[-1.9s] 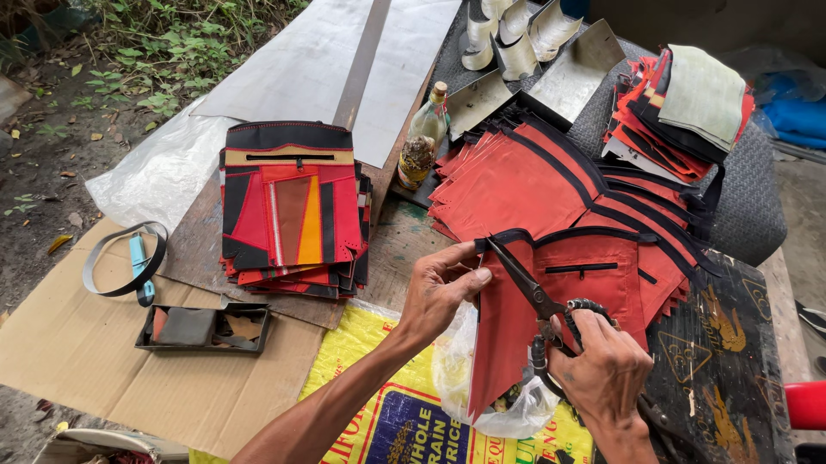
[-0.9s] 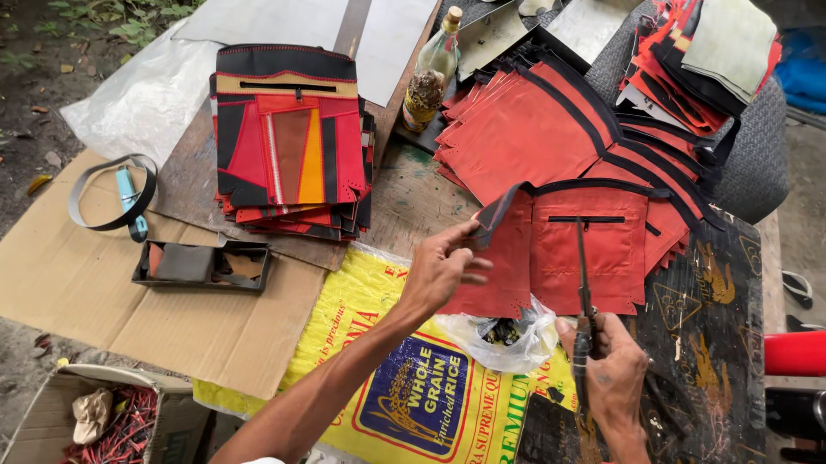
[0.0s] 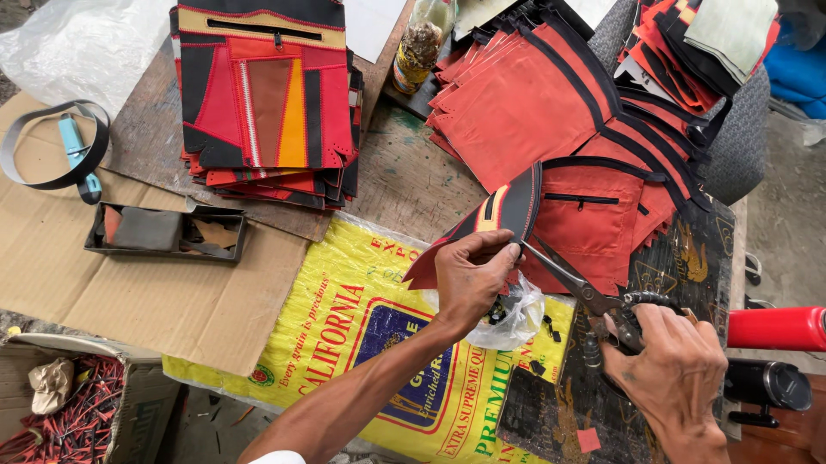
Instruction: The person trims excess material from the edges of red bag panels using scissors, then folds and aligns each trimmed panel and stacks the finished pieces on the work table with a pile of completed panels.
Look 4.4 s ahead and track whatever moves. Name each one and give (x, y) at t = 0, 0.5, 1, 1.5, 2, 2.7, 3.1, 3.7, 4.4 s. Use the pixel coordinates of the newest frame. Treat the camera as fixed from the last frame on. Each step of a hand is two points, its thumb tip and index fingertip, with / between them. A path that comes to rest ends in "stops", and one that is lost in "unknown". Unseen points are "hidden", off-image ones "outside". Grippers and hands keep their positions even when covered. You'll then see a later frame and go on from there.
large black-handled scissors: (596, 302) (595, 300) (600, 303) (647, 304) (622, 302) (634, 273) (638, 270) (644, 274) (645, 277)
red and black patchwork bag panel pair joined by a zipper: (539, 232) (541, 232) (543, 236) (523, 233) (495, 245) (517, 249) stops
left hand: (514, 248)/(512, 234) (517, 252)/(516, 236) (516, 257)/(512, 239) (501, 194)/(502, 182) (605, 187)/(595, 183) (605, 180)/(611, 180) (609, 193)/(614, 188) stops
right hand: (606, 324)/(637, 324) (606, 318)/(642, 327) (619, 320)/(652, 333) (627, 319)/(645, 327) (598, 307)/(618, 326) (615, 286)/(646, 295) (617, 287)/(651, 299) (631, 292)/(659, 306) (631, 293)/(661, 312)

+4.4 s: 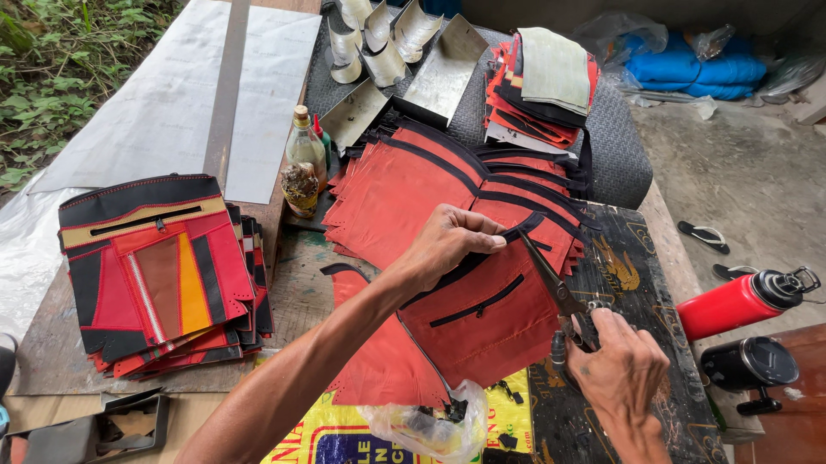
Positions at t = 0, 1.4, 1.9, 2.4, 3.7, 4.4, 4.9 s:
large black-handled scissors: (568, 304) (605, 443) (627, 434) (629, 434) (576, 394) (545, 380) (528, 374)
red and black patchwork bag panel pair joined by a zipper: (441, 322) (421, 324) (432, 325) (432, 325) (407, 348) (400, 346) (396, 351)
left hand: (500, 243)/(507, 238) (490, 368)/(481, 332) (514, 371)/(504, 330) (514, 371)/(504, 330) (387, 394)/(375, 357) (363, 351)/(359, 337) (389, 349)/(392, 331)
right hand: (562, 323)/(595, 333) outside outside/(668, 462) outside (559, 426)/(593, 421) (540, 412)/(571, 386) (516, 378)/(527, 346)

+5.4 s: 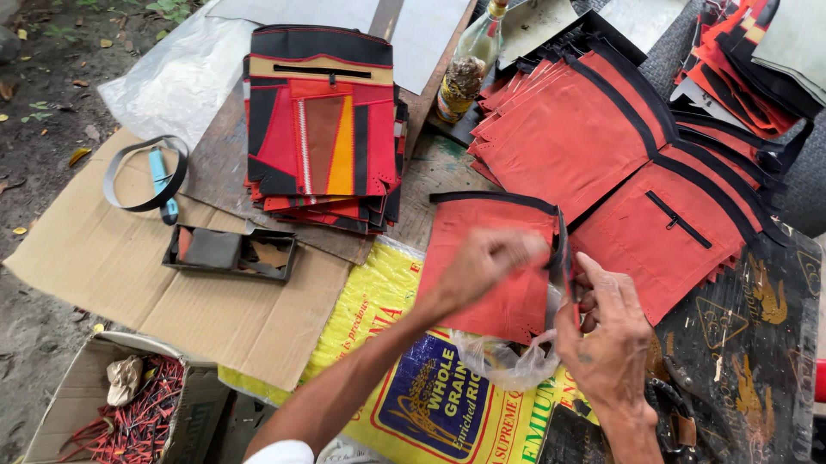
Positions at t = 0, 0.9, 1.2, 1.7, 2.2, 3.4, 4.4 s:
large black-handled scissors: (665, 402) (665, 402) (665, 402) (665, 402) (629, 386) (611, 452) (606, 451)
red and black patchwork bag panel pair joined by a zipper: (516, 277) (587, 272) (502, 307) (501, 365) (504, 369) (527, 382) (525, 384)
left hand: (537, 247)/(546, 254) (545, 253)/(544, 234) (596, 247)/(599, 225) (600, 341)/(606, 325) (595, 337)/(598, 325) (622, 357)/(623, 348) (628, 368)/(623, 352)
right hand: (563, 297)/(587, 250) (659, 251)/(669, 228) (581, 284)/(576, 261) (583, 375)/(573, 352) (612, 428)/(638, 406) outside (558, 459)/outside

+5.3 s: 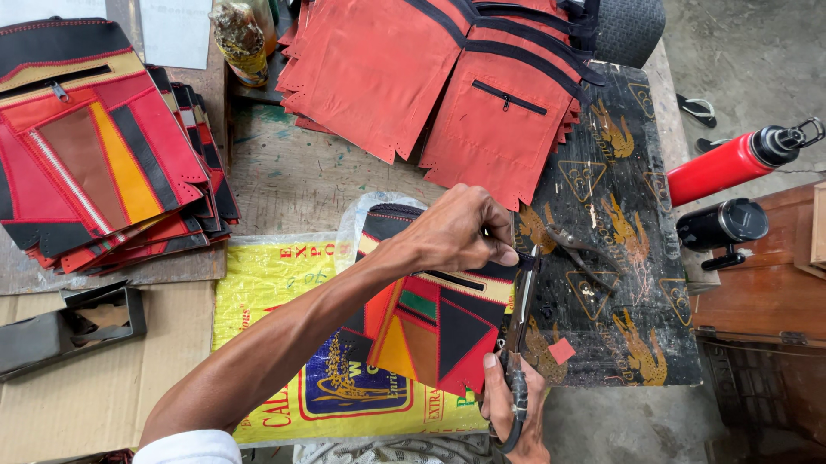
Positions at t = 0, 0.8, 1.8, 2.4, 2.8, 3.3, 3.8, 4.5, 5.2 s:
large black-handled scissors: (516, 338) (535, 287) stops
red and black patchwork bag panel pair joined by a zipper: (426, 316) (357, 260) (341, 260) (342, 262) stops
left hand: (507, 261)/(500, 248) (346, 196)/(347, 180) (391, 263)/(403, 216) (399, 238)/(399, 209) (407, 197)/(402, 199) (401, 227)/(404, 202) (401, 224)/(408, 213) (406, 232)/(411, 209) (412, 241)/(409, 233)
right hand: (491, 356)/(488, 378) (527, 318)/(561, 306) (450, 288)/(447, 281) (450, 276)/(446, 266) (446, 285)/(443, 272) (429, 228)/(422, 213) (479, 219)/(475, 212) (473, 295)/(469, 289) (452, 262)/(450, 256)

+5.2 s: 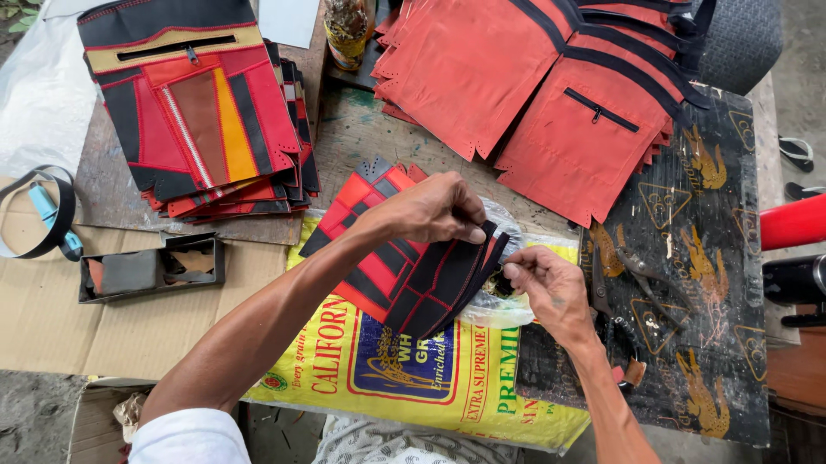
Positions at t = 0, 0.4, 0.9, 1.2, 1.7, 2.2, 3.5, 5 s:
red and black patchwork bag panel pair joined by a zipper: (407, 255) (406, 257) (410, 260) (409, 262) (409, 262) (405, 259) (427, 251) (434, 272)
small black zipper slider: (505, 264) (503, 229) (502, 221) (500, 222) (496, 226) (485, 213) (448, 161) (462, 187)
left hand: (478, 240)/(475, 233) (484, 235)/(480, 234) (485, 231)/(492, 229) (483, 229)/(478, 236) (487, 231)/(496, 228) (474, 225)/(479, 223) (431, 170)/(393, 173) (444, 203)/(453, 191)
right hand: (511, 269)/(510, 262) (526, 233)/(517, 221) (516, 222)/(510, 211) (513, 222)/(506, 211) (505, 228)/(501, 217) (508, 203)/(498, 192) (466, 178)/(462, 159) (477, 206)/(472, 176)

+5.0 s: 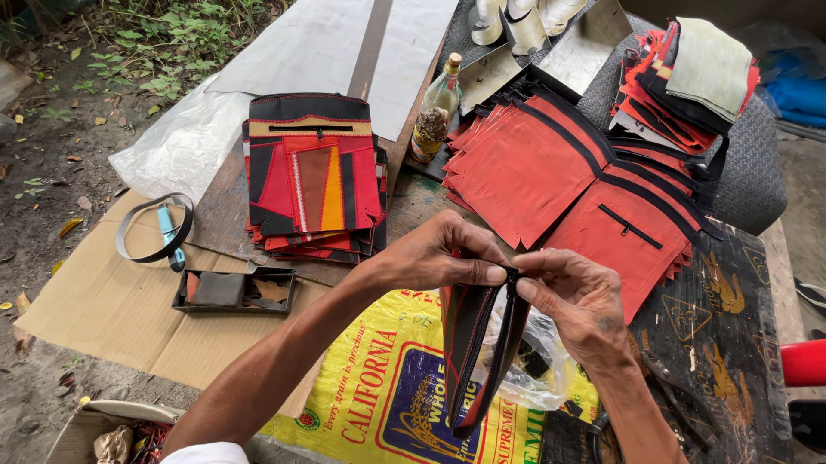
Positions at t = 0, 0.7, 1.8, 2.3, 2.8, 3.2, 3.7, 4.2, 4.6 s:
red and black patchwork bag panel pair joined by a zipper: (480, 342) (480, 343) (483, 338) (482, 333) (480, 331) (481, 331) (484, 283) (497, 265) (495, 265)
small black zipper slider: (512, 273) (512, 278) (526, 261) (530, 257) (529, 254) (533, 258) (521, 276) (505, 320) hidden
left hand: (501, 282)/(507, 275) (501, 285)/(503, 283) (522, 255)/(519, 260) (522, 256)/(520, 264) (518, 250)/(520, 255) (523, 250)/(525, 256) (518, 189)/(517, 203) (518, 171)/(516, 186) (523, 173)/(519, 187)
right hand: (524, 291)/(522, 266) (525, 290)/(521, 270) (532, 265)/(538, 257) (540, 265)/(544, 255) (550, 255)/(557, 235) (539, 272)/(541, 254) (532, 274)/(531, 272) (519, 316)/(517, 313) (518, 335)/(518, 325)

